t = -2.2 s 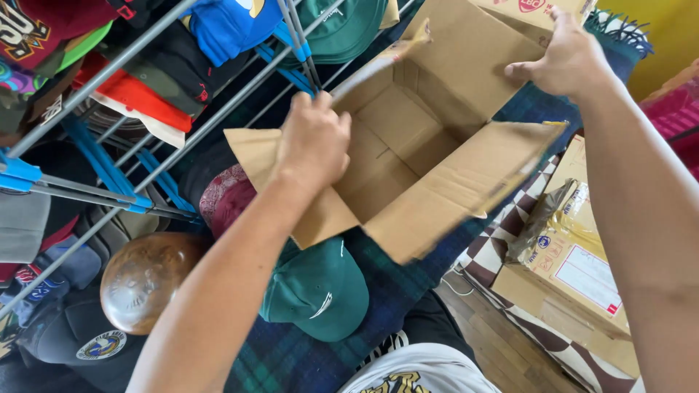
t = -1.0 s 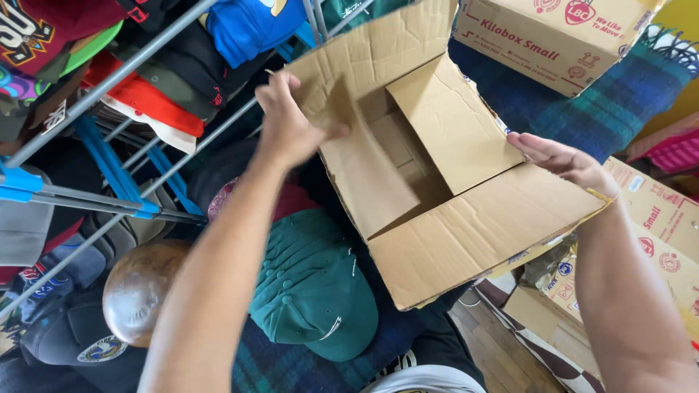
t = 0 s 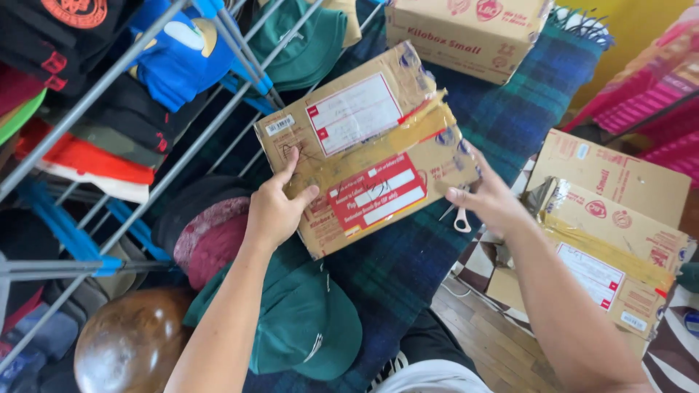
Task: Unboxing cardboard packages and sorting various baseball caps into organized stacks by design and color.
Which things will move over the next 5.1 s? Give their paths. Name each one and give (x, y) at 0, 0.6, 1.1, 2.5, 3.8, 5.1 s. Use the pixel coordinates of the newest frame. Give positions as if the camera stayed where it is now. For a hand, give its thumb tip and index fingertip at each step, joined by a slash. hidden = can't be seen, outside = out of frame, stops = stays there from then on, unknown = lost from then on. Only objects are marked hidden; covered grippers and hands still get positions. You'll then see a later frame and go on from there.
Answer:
cardboard box with red and white labels: (369, 151) (496, 16) outside (501, 21) stops
yellow-taped cardboard box with white label: (601, 257) (601, 257) (601, 257) (601, 257) (530, 156) (369, 182)
left hand: (316, 192)/(298, 155) (420, 52)/outside (391, 279)/(399, 232) (525, 294)/(524, 256) (446, 333)/(403, 251) (300, 177)/(310, 148)
right hand: (441, 196)/(459, 146) (618, 16)/(615, 19) outside (581, 261)/(629, 254) (595, 218)/(683, 182) (385, 306)/(419, 279)

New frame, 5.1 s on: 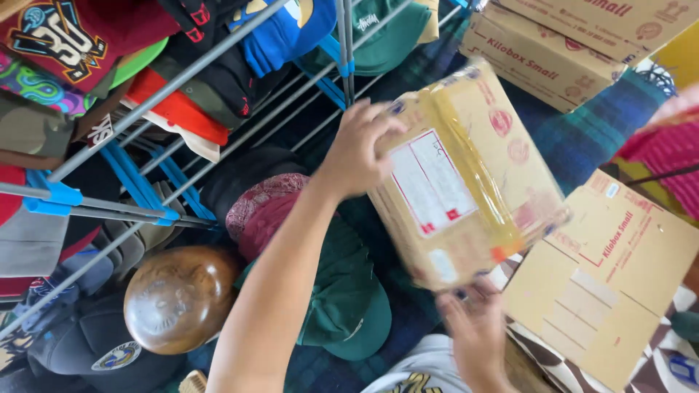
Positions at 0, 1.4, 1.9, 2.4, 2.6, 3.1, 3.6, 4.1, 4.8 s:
yellow-taped cardboard box with white label: (464, 175) (431, 151) (423, 133) (422, 136) (426, 152) (424, 166) (429, 172) (445, 172) (445, 172)
white-handled scissors: (500, 218) (500, 218) (500, 218) (500, 218) (500, 218) (500, 218) (501, 229) (565, 247) (544, 163)
left hand: (385, 158)/(403, 131) (415, 185)/(386, 138) (407, 181)/(381, 135) (410, 194)/(382, 142) (408, 206)/(385, 155) (412, 200)/(369, 172) (412, 208)/(358, 181) (513, 286)/(486, 244) (519, 220)/(487, 170)

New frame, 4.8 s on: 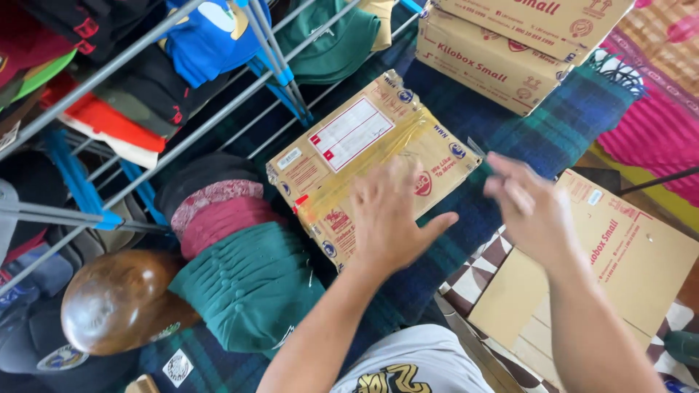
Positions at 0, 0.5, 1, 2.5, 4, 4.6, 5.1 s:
yellow-taped cardboard box with white label: (374, 169) (373, 158) (369, 159) (382, 140) (392, 162) (394, 164) (388, 163)
white-handled scissors: (489, 162) (460, 94) (454, 95) (475, 128) (492, 237) (457, 253) (489, 172)
left hand: (453, 222)/(420, 168) (396, 219)/(406, 163) (396, 219)/(405, 160) (333, 177)/(314, 146) (379, 232)/(374, 231) (381, 230)/(372, 230) (385, 210)/(385, 199)
right hand: (495, 185)/(487, 169) (458, 93)/(473, 114) (456, 100)/(470, 119) (483, 117)/(478, 124) (486, 238)/(495, 236) (460, 252)/(461, 250) (502, 167)/(496, 172)

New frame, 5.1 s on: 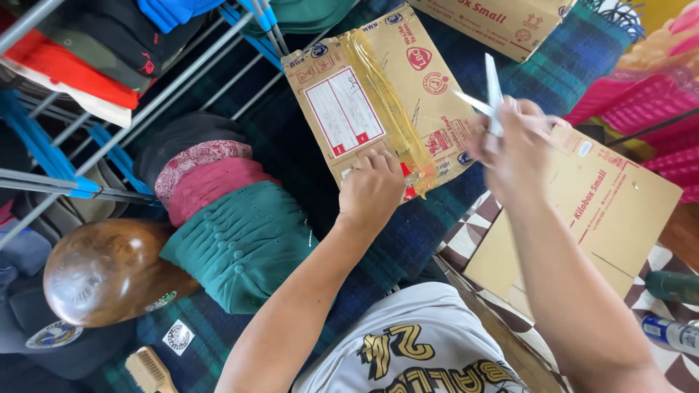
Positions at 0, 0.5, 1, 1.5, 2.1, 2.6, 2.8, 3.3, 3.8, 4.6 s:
white-handled scissors: (491, 111) (496, 76) (474, 95) (479, 98) (480, 103) (478, 117) (479, 111) (557, 115) (465, 237) (447, 214)
left hand: (381, 162)/(381, 150) (278, 176)/(256, 143) (357, 202)/(326, 165) (384, 197)/(353, 142) (384, 197)/(368, 145) (376, 160)/(383, 139) (377, 162)/(384, 140) (376, 183)/(379, 157) (446, 226)/(445, 223) (425, 141)/(395, 124)
right hand: (505, 106)/(498, 113) (512, 62)/(505, 60) (482, 108)/(471, 97) (391, 121)/(401, 70) (494, 127)/(505, 97) (522, 130)/(519, 119) (487, 138)/(491, 114) (555, 128)/(549, 107) (440, 239)/(444, 258) (448, 214)/(439, 216)

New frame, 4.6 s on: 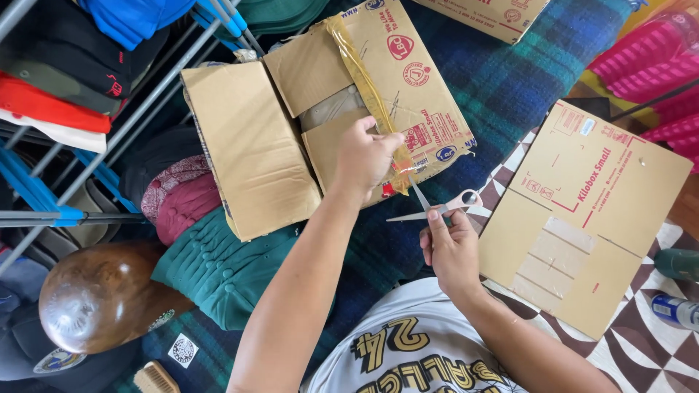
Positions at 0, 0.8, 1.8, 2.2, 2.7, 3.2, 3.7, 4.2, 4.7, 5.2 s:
yellow-taped cardboard box with white label: (360, 109) (357, 111) (357, 103) (341, 110) (341, 114) (345, 116) (334, 123) (347, 119) (364, 135) (351, 120)
white-handled scissors: (435, 211) (424, 195) (479, 101) (438, 95) hidden hidden hidden hidden hidden hidden
left hand: (406, 139)/(375, 122) (406, 137)/(396, 157) (392, 177)/(377, 144) (348, 170)/(310, 138) (330, 158)/(305, 132) (329, 172)/(301, 135) (337, 175)/(291, 138) (334, 197)/(325, 189) (379, 241)/(344, 190) (366, 223)/(351, 213)
right hand: (435, 211)/(427, 213) (427, 192)/(421, 196) (486, 127)/(484, 106) (413, 145)/(438, 107) (407, 136)/(419, 116) (346, 54)/(365, 19) (345, 8)/(358, 10) outside (417, 82)/(416, 26) outside

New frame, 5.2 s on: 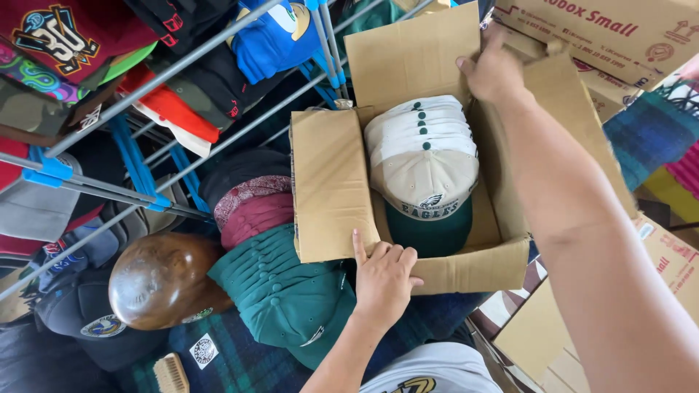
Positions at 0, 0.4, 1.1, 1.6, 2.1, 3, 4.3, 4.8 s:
yellow-taped cardboard box with white label: (426, 180) (458, 176) (449, 212) (449, 212) (449, 212) (449, 212) (449, 212) (441, 215)
stack of white, beige and green Eagles caps: (424, 169) (424, 169) (445, 211) (448, 215) (438, 205) (264, 256) (240, 253) (240, 253)
left hand: (418, 278)/(408, 265) (402, 253)/(401, 259) (423, 264)/(403, 222) (419, 211)/(395, 209) (454, 242)/(408, 210) (290, 318)/(286, 274) (303, 365)/(279, 359) (396, 310)/(382, 292)
right hand: (467, 56)/(493, 40) (546, 59)/(549, 71) (474, 149)/(495, 140) (468, 147)/(496, 146) (453, 198)/(495, 143) (314, 240)/(291, 106) (561, 171)/(594, 134) (512, 173)/(522, 166)

